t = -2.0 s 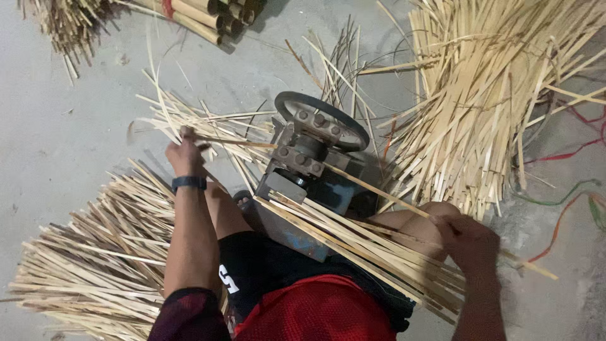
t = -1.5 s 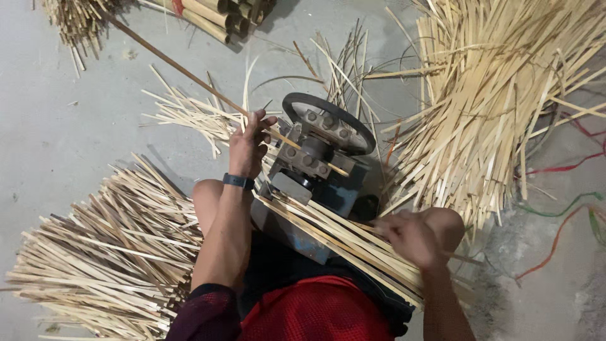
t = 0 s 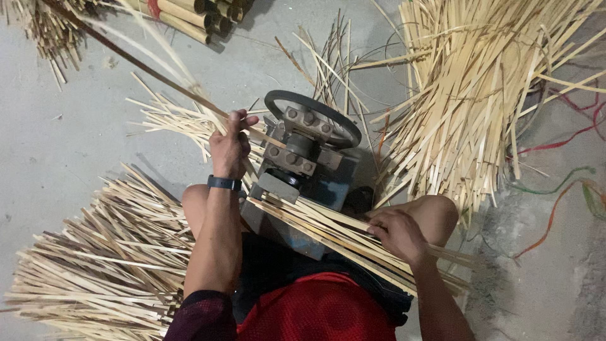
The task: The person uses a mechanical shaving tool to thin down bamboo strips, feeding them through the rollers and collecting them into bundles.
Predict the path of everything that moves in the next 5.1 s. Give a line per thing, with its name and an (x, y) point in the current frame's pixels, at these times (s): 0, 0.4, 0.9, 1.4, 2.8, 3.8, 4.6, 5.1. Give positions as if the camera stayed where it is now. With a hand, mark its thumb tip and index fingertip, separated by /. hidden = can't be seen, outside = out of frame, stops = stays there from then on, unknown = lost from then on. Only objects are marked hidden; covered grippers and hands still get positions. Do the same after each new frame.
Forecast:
bundle of thin shaved bamboo strips: (189, 85) (171, 114) (203, 106) (194, 100) (183, 105) (195, 105) (208, 89) (172, 93)
bamboo strip: (166, 81) (148, 76) (190, 67) (185, 65) hidden hidden hidden hidden
bamboo strip: (379, 230) (399, 216) (356, 180) (152, 78) hidden hidden hidden hidden
bamboo strip: hidden hidden (379, 215) (383, 223) (163, 81) hidden hidden hidden
bamboo strip: hidden hidden hidden hidden (381, 224) (325, 168) (154, 85) (139, 57)
bamboo strip: hidden hidden hidden hidden hidden hidden (260, 46) (442, 168)
left hand: (235, 114)/(244, 116) (192, 115)/(208, 117) (237, 123)/(244, 132) (227, 112)/(237, 113) (224, 111)/(230, 119) (242, 123)/(247, 134) (227, 125)/(246, 131) (200, 121)/(217, 133)
right hand: (367, 228)/(370, 224) (410, 222)/(408, 222) (391, 198)/(384, 190) (381, 222)/(381, 216) (374, 227)/(373, 223) (372, 196)/(371, 184) (306, 162)/(295, 151) (389, 163)/(388, 155)

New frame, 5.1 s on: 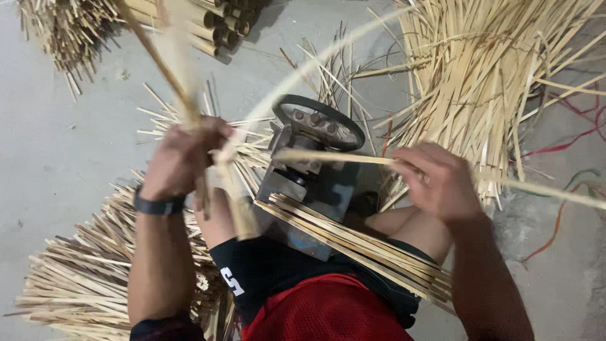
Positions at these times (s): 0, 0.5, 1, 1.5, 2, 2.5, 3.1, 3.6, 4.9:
bundle of thin shaved bamboo strips: (189, 99) (160, 130) (216, 108) (175, 107) (224, 148) (203, 152) (214, 157) (159, 169) (168, 122)
bamboo strip: (161, 66) (156, 87) hidden hidden hidden hidden hidden hidden hidden
bamboo strip: (445, 170) (458, 209) (235, 116) (148, 81) hidden hidden hidden hidden hidden
bamboo strip: hidden hidden hidden (400, 230) (386, 240) (399, 245) (398, 237) (421, 227) hidden
left hand: (214, 126)/(229, 137) (186, 132)/(198, 148) (249, 119)/(259, 122) (208, 111)/(221, 119) (254, 160)/(256, 166) (230, 159)/(226, 164) (244, 161)/(247, 162) (187, 172)/(188, 174) (194, 119)/(205, 118)
right hand: (394, 166)/(393, 158) (380, 190)/(387, 184) (368, 197)/(369, 194) (394, 232)/(391, 222) (388, 244)/(390, 240) (397, 244)/(397, 244) (395, 238)/(397, 237) (437, 237)/(441, 234) (392, 235)/(390, 230)

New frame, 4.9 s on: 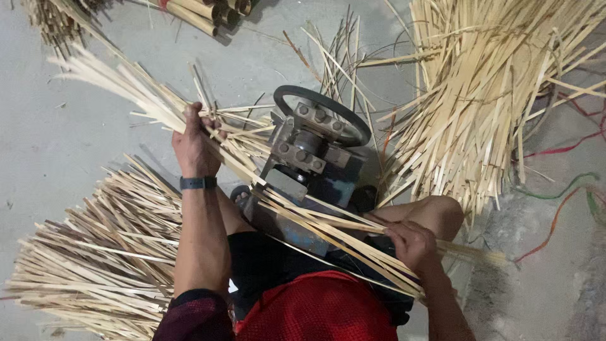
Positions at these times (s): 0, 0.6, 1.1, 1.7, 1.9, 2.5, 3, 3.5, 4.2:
bundle of thin shaved bamboo strips: (161, 109) (200, 113) (219, 91) (161, 108) (197, 115) (210, 126) (179, 113) (211, 107) (174, 117)
bamboo strip: (393, 230) (409, 208) (230, 106) hidden hidden hidden hidden hidden hidden
bamboo strip: hidden hidden (386, 229) (425, 214) (392, 200) hidden hidden hidden hidden
bamboo strip: hidden hidden hidden hidden hidden (390, 233) (464, 227) (380, 196) hidden
bamboo strip: hidden hidden hidden hidden hidden hidden (379, 238) (379, 238) (418, 219)
left hand: (189, 107)/(201, 106) (239, 131)/(238, 133) (254, 116)/(253, 108) (187, 113)/(194, 121) (233, 127)/(229, 126) (243, 132)/(236, 132) (203, 118)/(203, 123) (246, 120)/(247, 130) (206, 120)/(208, 126)
right hand: (390, 231)/(388, 227) (403, 209)/(406, 205) (374, 228)/(374, 218) (423, 219)/(427, 212) (389, 207)/(391, 197) (376, 231)/(374, 229) (423, 206)/(427, 207) (381, 198)/(381, 190) (419, 225)/(419, 225)

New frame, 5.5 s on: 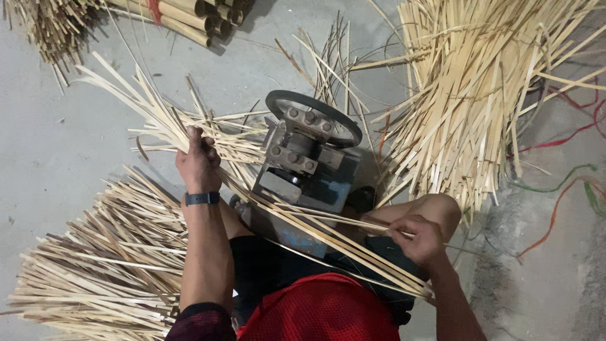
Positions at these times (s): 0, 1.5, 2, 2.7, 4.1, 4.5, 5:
bundle of thin shaved bamboo strips: (166, 123) (163, 105) (197, 119) (164, 103) (199, 53) (321, 96) (125, 98)
bamboo strip: hidden (403, 222) (354, 175) hidden hidden hidden hidden
bamboo strip: hidden hidden hidden hidden hidden (365, 190) (466, 213)
left hand: (192, 128)/(200, 133) (194, 106)/(205, 109) (233, 127)/(236, 134) (200, 107)/(209, 112) (246, 84)/(243, 90) (325, 155)/(319, 144) (161, 95)/(173, 106)
right hand: (390, 232)/(392, 227) (410, 226)/(408, 224) (391, 199)/(400, 194) (396, 233)/(393, 232) (354, 189)/(355, 171) (385, 194)/(384, 180) (446, 207)/(452, 202)

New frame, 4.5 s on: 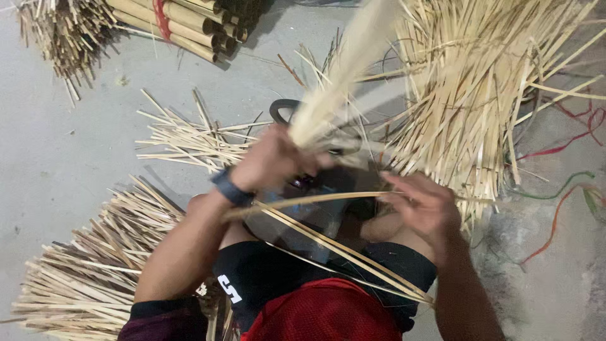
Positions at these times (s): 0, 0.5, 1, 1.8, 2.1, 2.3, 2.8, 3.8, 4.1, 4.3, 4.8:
bundle of thin shaved bamboo strips: (322, 104) (138, 107) (191, 124) (209, 104) (158, 115) (160, 128) (191, 125) (176, 130) (190, 128) (201, 126) (192, 103)
bamboo strip: (365, 194) (463, 217) (453, 210) (217, 104) hidden hidden hidden hidden hidden hidden hidden
bamboo strip: (346, 249) (346, 249) (346, 249) (345, 253) (384, 227) (421, 213) (409, 209) hidden hidden hidden hidden
bamboo strip: hidden (350, 258) (350, 258) (350, 258) (350, 258) (350, 258) (350, 258) (436, 230) (459, 227) (389, 201) (187, 91)
left hand: (326, 160)/(320, 149) (171, 104)/(182, 115) (225, 131)/(228, 143) (235, 111)/(245, 117) (188, 114)/(196, 126) (186, 128)/(198, 133) (230, 136)/(233, 138) (208, 140)/(215, 144) (225, 137)/(226, 142) (236, 135)/(239, 140) (232, 115)/(235, 121)
right hand: (384, 198)/(383, 184) (443, 211)/(450, 207) (437, 208)/(447, 210) (354, 256)/(357, 255) (412, 236)/(415, 235) (453, 227)/(459, 225) (421, 218)/(429, 216) (435, 230)/(438, 237) (442, 222)/(447, 223) (411, 213)/(415, 212) (380, 203)/(384, 202)

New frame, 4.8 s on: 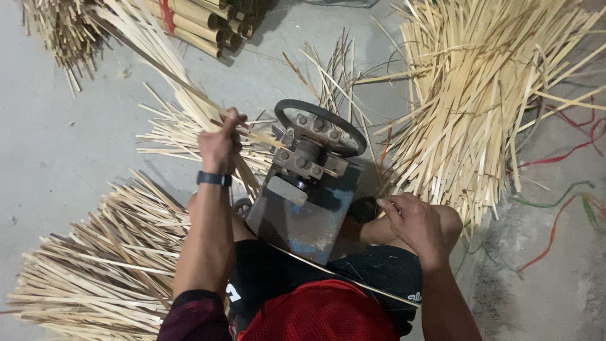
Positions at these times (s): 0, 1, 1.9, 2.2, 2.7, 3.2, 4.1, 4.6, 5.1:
bundle of thin shaved bamboo strips: (194, 99) (189, 111) (205, 114) (223, 103) (135, 92) (146, 127) (135, 127) (185, 127) (190, 110)
bamboo strip: hidden (360, 141) (397, 197) (283, 147) (130, 63) (146, 87) (128, 73) (185, 77) hidden
narrow bamboo strip: (346, 278) (346, 278) (346, 278) (346, 278) (346, 275) (334, 284) (420, 242) (421, 216) (237, 129)
left hand: (233, 111)/(236, 118) (240, 128)/(236, 134) (245, 134)/(243, 136) (257, 119)/(265, 128) (166, 89)/(182, 95) (180, 126)/(187, 133) (164, 125)/(177, 128) (217, 132)/(225, 138) (231, 118)/(238, 128)
right hand: (380, 202)/(384, 201) (356, 116)/(352, 107) (386, 196)/(397, 198) (379, 195)/(386, 198) (342, 280)/(344, 276) (330, 282)/(329, 274) (425, 249)/(419, 242) (418, 219)/(418, 212) (386, 204)/(390, 204)

